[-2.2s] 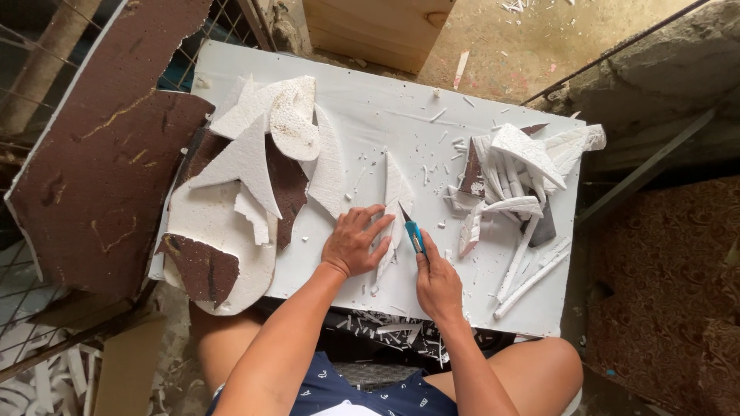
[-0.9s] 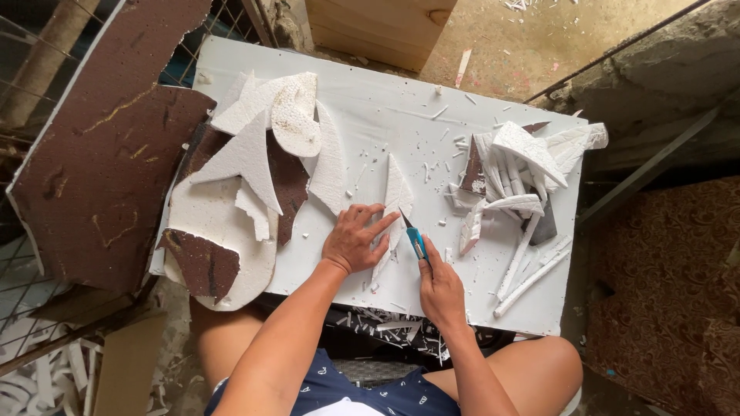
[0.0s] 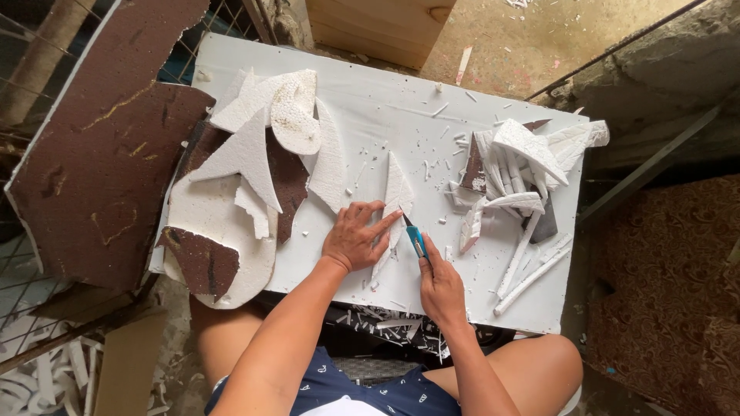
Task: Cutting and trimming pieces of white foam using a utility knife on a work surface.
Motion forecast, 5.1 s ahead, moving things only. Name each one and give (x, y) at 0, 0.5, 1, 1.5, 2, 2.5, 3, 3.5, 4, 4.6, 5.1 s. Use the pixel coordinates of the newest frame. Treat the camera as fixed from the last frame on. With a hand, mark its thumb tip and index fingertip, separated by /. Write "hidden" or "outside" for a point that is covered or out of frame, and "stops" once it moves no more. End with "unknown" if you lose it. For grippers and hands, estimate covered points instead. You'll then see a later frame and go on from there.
blue utility knife: (415, 238) (413, 236) (414, 240) (416, 239) (418, 238) (421, 244) (416, 243) (411, 243) (428, 245) (407, 178) (429, 214)
left hand: (385, 235)/(402, 214) (386, 235)/(400, 213) (386, 234)/(398, 215) (387, 235)/(396, 214) (386, 234)/(395, 214) (386, 236)/(394, 212) (386, 235)/(393, 211) (386, 235)/(395, 214) (387, 235)/(394, 213) (386, 239)/(389, 201) (380, 242)/(395, 206)
right hand: (424, 260)/(422, 236) (422, 257)/(421, 234) (425, 261)/(420, 239) (422, 263)/(423, 239) (429, 259)/(426, 238) (426, 261)/(426, 238) (420, 258)/(419, 237) (413, 262)/(415, 240) (425, 268)/(434, 245) (387, 202)/(413, 182) (425, 230)/(430, 211)

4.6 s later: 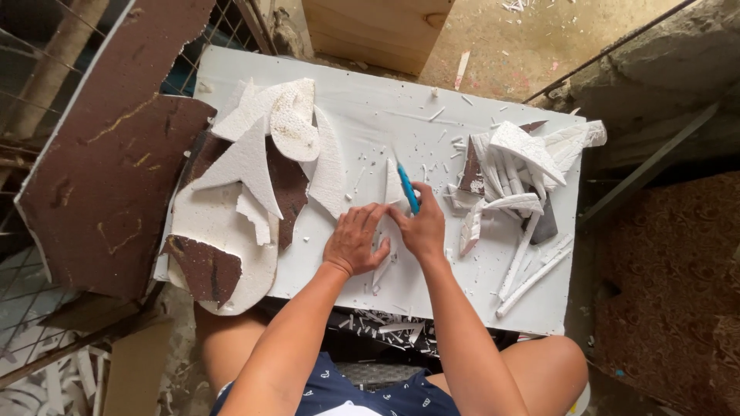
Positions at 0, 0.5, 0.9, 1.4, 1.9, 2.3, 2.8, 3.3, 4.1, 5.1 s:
blue utility knife: (406, 183) (427, 217) (412, 230) (412, 227) (413, 234) (425, 245) (414, 221) (414, 222) (416, 233) (415, 229)
right hand: (386, 207)/(411, 186) (424, 233)/(429, 214) (413, 250)/(416, 228) (413, 243)/(415, 222) (416, 253)/(418, 230) (427, 266)/(427, 243) (419, 239)/(418, 220) (419, 239)/(418, 222) (421, 248)/(421, 232) (422, 245)/(418, 227)

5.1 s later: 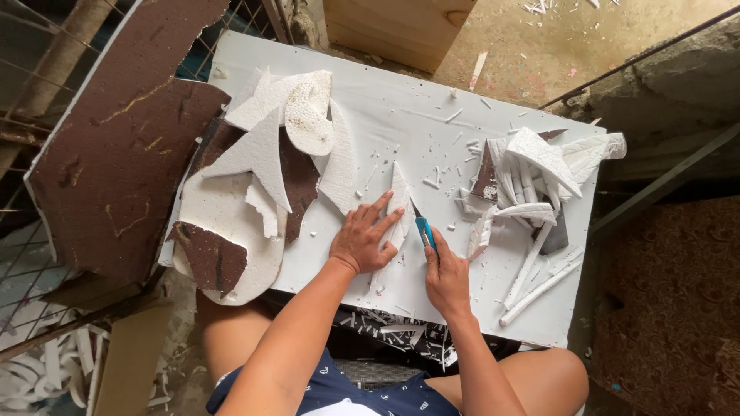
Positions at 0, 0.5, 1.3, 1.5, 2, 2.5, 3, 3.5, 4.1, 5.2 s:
blue utility knife: (424, 231) (433, 221) (426, 223) (440, 215) (418, 170) (430, 180) (477, 292) (455, 288) (561, 334) (469, 240)
leaf-shaped white foam piece: (400, 218) (402, 218) (400, 219) (401, 218) (398, 219) (400, 219) (396, 224) (402, 225) (393, 237) (389, 220)
left hand: (387, 246)/(404, 209) (386, 246)/(404, 210) (387, 245)/(404, 210) (387, 246)/(404, 210) (386, 246)/(404, 210) (387, 247)/(398, 209) (372, 217)/(389, 204) (378, 186)/(398, 181) (379, 272)/(356, 258) (367, 244)/(358, 225)
right hand: (430, 247)/(428, 229) (441, 240)/(435, 221) (433, 239)/(428, 222) (443, 231)/(441, 216) (406, 188)/(420, 179) (419, 196)/(430, 192) (454, 299)/(454, 302) (434, 301)/(436, 302) (540, 341)/(550, 322) (466, 240)/(460, 235)

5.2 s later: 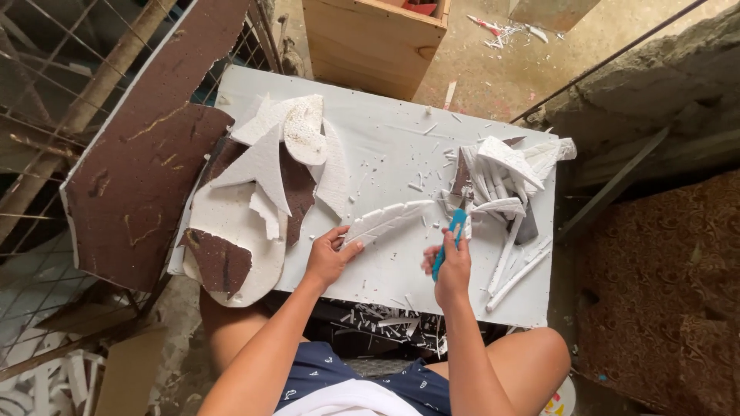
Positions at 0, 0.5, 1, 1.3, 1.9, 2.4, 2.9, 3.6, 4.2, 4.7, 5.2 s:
blue utility knife: (452, 233) (383, 256) (372, 255) (370, 258) (371, 254) (373, 248) (372, 254) (383, 249) (377, 254) (375, 258) (371, 261)
right hand: (450, 233)/(444, 231) (385, 269)/(383, 249) (372, 282)/(375, 249) (369, 284)/(372, 251) (371, 280)/(374, 247) (375, 272)/(375, 244) (376, 277)/(376, 251) (385, 272)/(386, 246) (378, 279)/(381, 249) (376, 284)/(378, 253) (374, 286)/(376, 255)

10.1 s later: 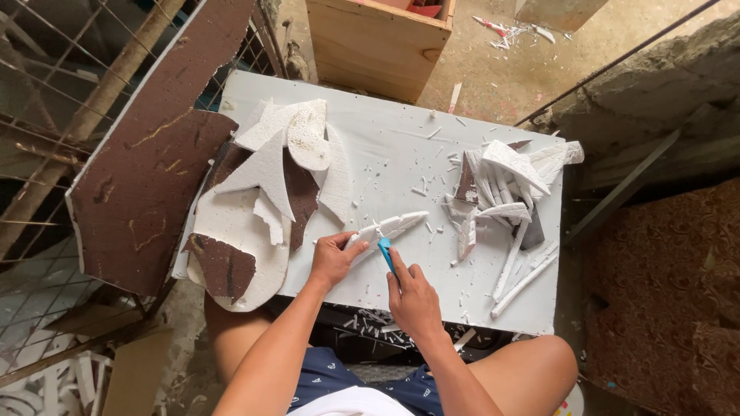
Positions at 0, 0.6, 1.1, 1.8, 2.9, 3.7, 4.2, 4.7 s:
blue utility knife: (387, 254) (429, 252) (442, 249) (388, 271) (391, 261) (400, 255) (419, 255) (403, 265)
leaf-shaped white foam piece: (384, 230) (383, 230) (386, 238) (384, 239) (382, 238) (383, 238) (381, 238) (369, 248)
right hand: (392, 275)/(391, 251) (430, 272)/(434, 248) (442, 265)/(446, 246) (386, 296)/(390, 267) (394, 283)/(394, 257) (401, 275)/(402, 252) (419, 273)/(423, 250) (405, 286)/(407, 261)

